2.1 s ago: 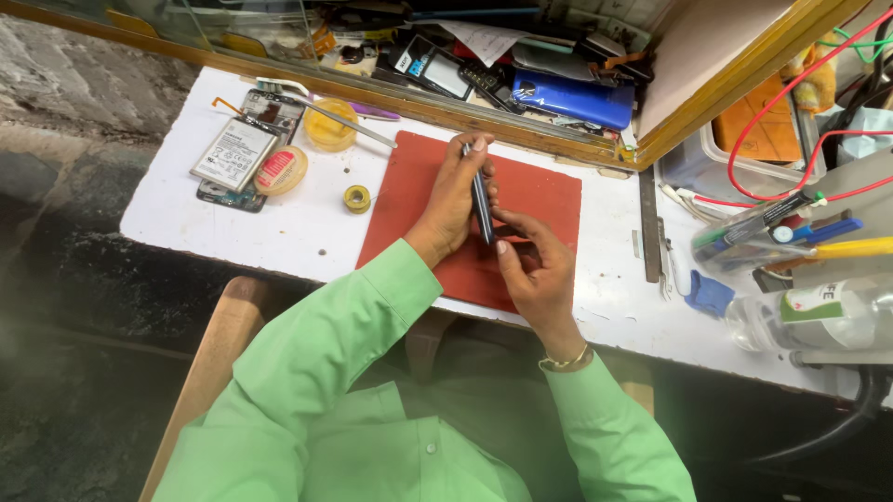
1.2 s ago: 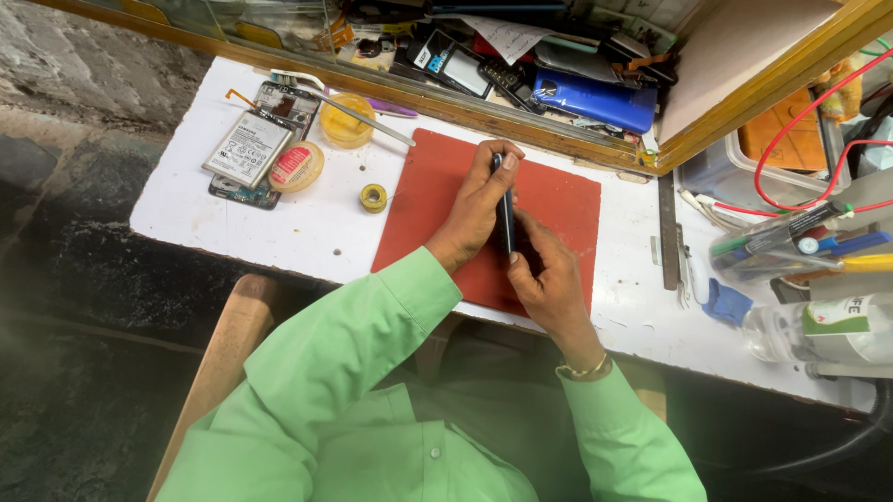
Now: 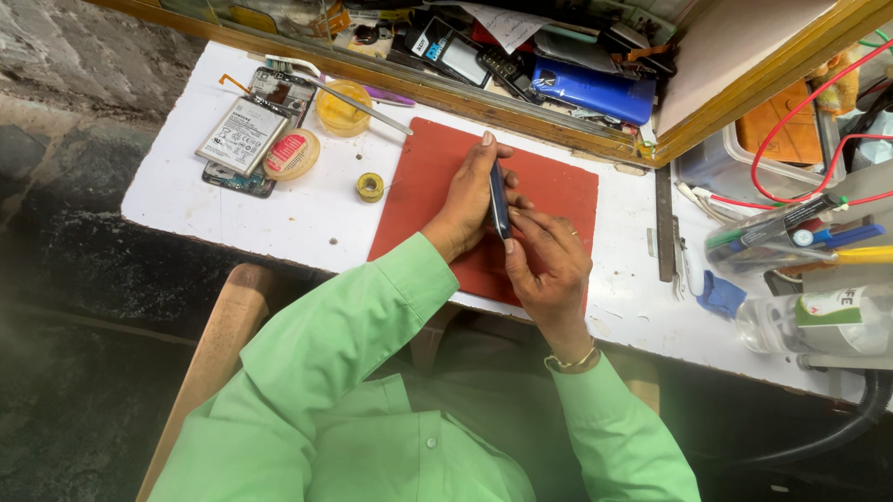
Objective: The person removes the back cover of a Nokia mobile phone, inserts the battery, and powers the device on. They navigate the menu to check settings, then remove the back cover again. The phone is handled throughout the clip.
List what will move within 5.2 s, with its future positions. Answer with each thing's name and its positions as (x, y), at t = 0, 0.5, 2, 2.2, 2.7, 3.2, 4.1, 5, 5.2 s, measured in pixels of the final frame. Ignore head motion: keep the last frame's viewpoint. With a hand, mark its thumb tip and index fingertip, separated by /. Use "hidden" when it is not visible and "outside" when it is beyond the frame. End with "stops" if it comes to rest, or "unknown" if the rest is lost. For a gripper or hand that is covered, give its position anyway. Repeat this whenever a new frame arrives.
Nokia keypad phone: (498, 195) (500, 197) (533, 198) (530, 198) (538, 200) (529, 198) (535, 203) (528, 198) (536, 201)
dark blue phone back cover: (501, 197) (503, 199) (535, 198) (532, 198) (539, 200) (530, 197) (538, 202) (528, 198) (537, 200)
left hand: (485, 134)/(508, 154) (488, 138)/(505, 154) (525, 169)/(537, 130) (518, 174)/(537, 143) (523, 184)/(543, 149) (502, 146)/(513, 143) (503, 151)/(514, 158) (498, 154)/(510, 161) (506, 157)/(509, 175)
right hand: (510, 240)/(515, 214) (513, 237)/(517, 202) (526, 232)/(548, 176) (522, 231)/(547, 177) (520, 226)/(553, 176) (563, 215)/(537, 184) (576, 209)/(534, 195) (576, 210)/(540, 178) (595, 209)/(544, 181)

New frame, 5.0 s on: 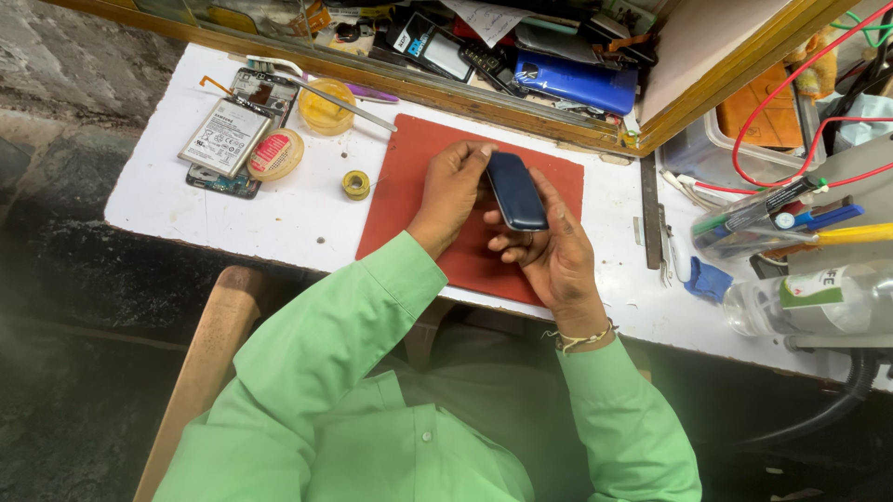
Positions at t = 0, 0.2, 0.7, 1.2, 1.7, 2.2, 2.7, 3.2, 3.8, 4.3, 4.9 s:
Nokia keypad phone: (516, 191) (524, 194) (530, 190) (489, 176) (495, 179) (501, 187) (509, 179) (500, 176) (502, 183) (492, 165) (523, 194)
dark blue phone back cover: (516, 191) (527, 193) (531, 188) (491, 176) (496, 178) (502, 188) (513, 176) (503, 173) (507, 177) (578, 194) (578, 207)
black and white phone battery: hidden hidden hidden hidden hidden hidden hidden hidden hidden (491, 176) (512, 208)
left hand: (485, 149)/(497, 155) (493, 151)/(497, 169) (496, 144)/(503, 164) (490, 136)/(481, 120) (500, 147)/(491, 125) (507, 154)/(499, 130) (518, 215)/(491, 133) (503, 187)/(490, 139) (510, 196)/(498, 140) (473, 143)/(518, 143) (511, 163)/(541, 191)
right hand: (563, 202)/(527, 171) (582, 199)/(532, 174) (583, 199)/(531, 175) (511, 226)/(507, 196) (506, 226)/(506, 200) (516, 239)/(510, 202) (526, 231)/(520, 199) (527, 229)/(528, 184) (530, 233)/(525, 184) (622, 218)/(602, 198) (544, 212)/(538, 195)

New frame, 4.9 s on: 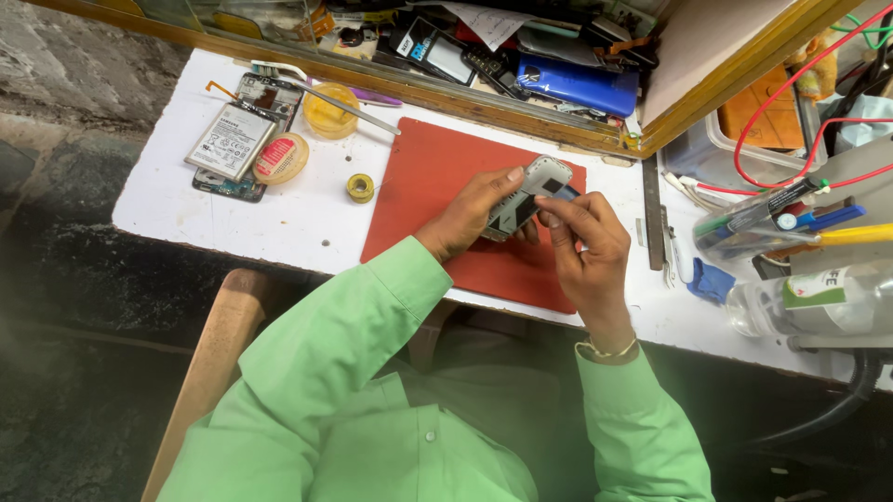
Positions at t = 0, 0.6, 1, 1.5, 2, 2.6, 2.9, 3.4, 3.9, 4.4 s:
Nokia keypad phone: (526, 197) (524, 196) (529, 197) (533, 199) (513, 180) (486, 159) (485, 159) (486, 159) (496, 157) (517, 169)
black and white phone battery: (515, 211) (520, 211) (521, 212) (521, 218) (509, 203) (678, 187) (673, 187) (634, 199) (598, 209) (614, 214)
left hand: (514, 166)/(544, 193) (512, 166)/(541, 181) (519, 176)/(543, 201) (526, 185)/(541, 207) (497, 150)/(526, 173) (453, 132)/(507, 140) (452, 131)/(506, 141) (455, 133)/(508, 141) (475, 136)/(503, 117) (498, 166)/(496, 110)
right hand: (547, 214)/(541, 197) (537, 219)/(524, 214) (546, 212)/(539, 201) (553, 210)/(542, 207) (513, 230)/(532, 214) (683, 195)/(710, 175) (680, 193)/(705, 173) (648, 195)/(653, 174) (590, 205)/(606, 179) (548, 208)/(551, 185)

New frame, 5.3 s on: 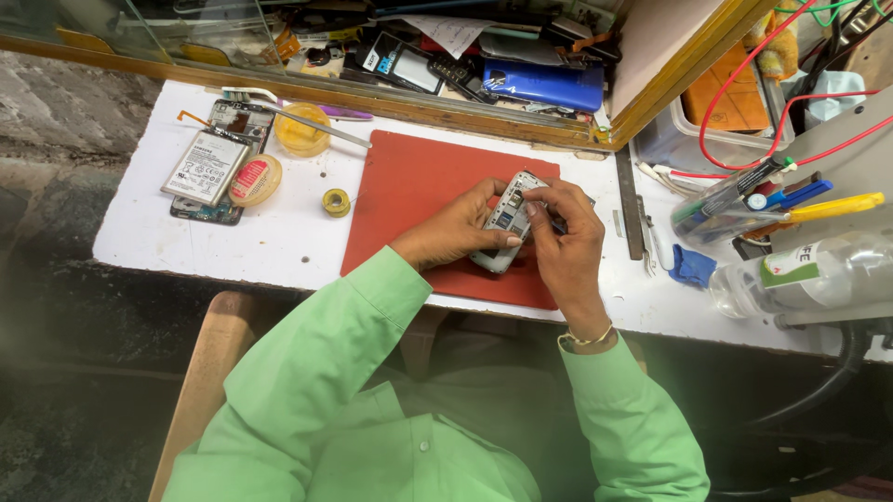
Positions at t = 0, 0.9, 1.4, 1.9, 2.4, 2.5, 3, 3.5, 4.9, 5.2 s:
Nokia keypad phone: (509, 220) (509, 225) (511, 214) (503, 206) (503, 199) (501, 200) (503, 202) (501, 190) (469, 217) (471, 218)
left hand: (516, 237)/(519, 198) (515, 245)/(523, 198) (514, 225)/(518, 178) (503, 213)/(514, 171) (500, 205)/(508, 166) (505, 208)/(513, 164) (506, 215)/(515, 167) (495, 207)/(504, 156) (447, 214)/(475, 194) (449, 210)/(478, 193)
right hand: (529, 205)/(528, 194) (523, 211)/(521, 200) (526, 207)/(519, 187) (514, 220)/(505, 182) (513, 218)/(500, 186) (517, 215)/(508, 177) (511, 221)/(502, 182) (511, 225)/(497, 186) (477, 267)/(463, 219) (476, 266)/(464, 218)

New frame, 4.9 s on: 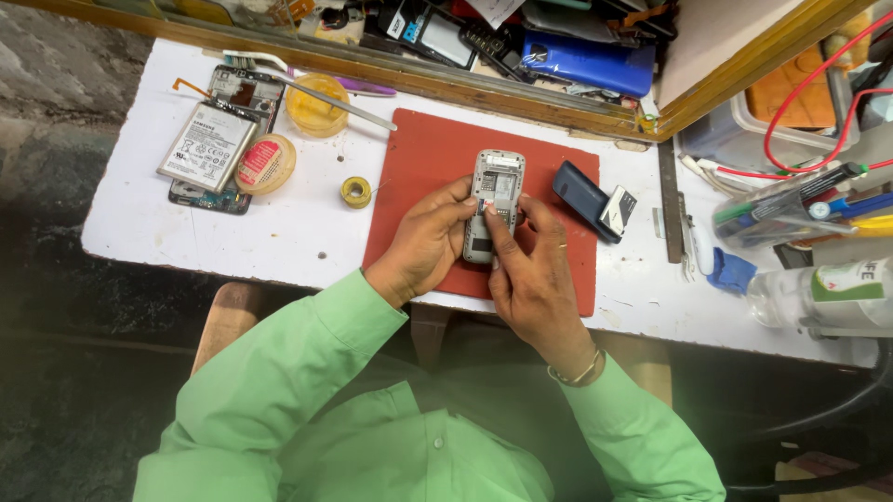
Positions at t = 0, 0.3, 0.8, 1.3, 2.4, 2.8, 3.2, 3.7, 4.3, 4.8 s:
Nokia keypad phone: (493, 206) (495, 207) (497, 210) (497, 210) (499, 215) (503, 219) (502, 219) (504, 223) (502, 218) (501, 214)
left hand: (468, 202)/(498, 180) (471, 198)/(502, 179) (472, 201)/(502, 183) (471, 199)/(499, 181) (479, 204)/(506, 186) (483, 209)/(512, 191) (484, 205)/(512, 191) (487, 208)/(516, 193) (485, 206)/(512, 192) (479, 206)/(508, 189)
right hand: (498, 260)/(488, 210) (498, 259)/(490, 210) (501, 262)/(492, 211) (502, 262)/(495, 210) (496, 226)/(507, 208) (499, 226)/(502, 208) (517, 225)/(519, 210) (508, 220)/(531, 210) (528, 208)/(537, 194) (499, 250)/(497, 205)

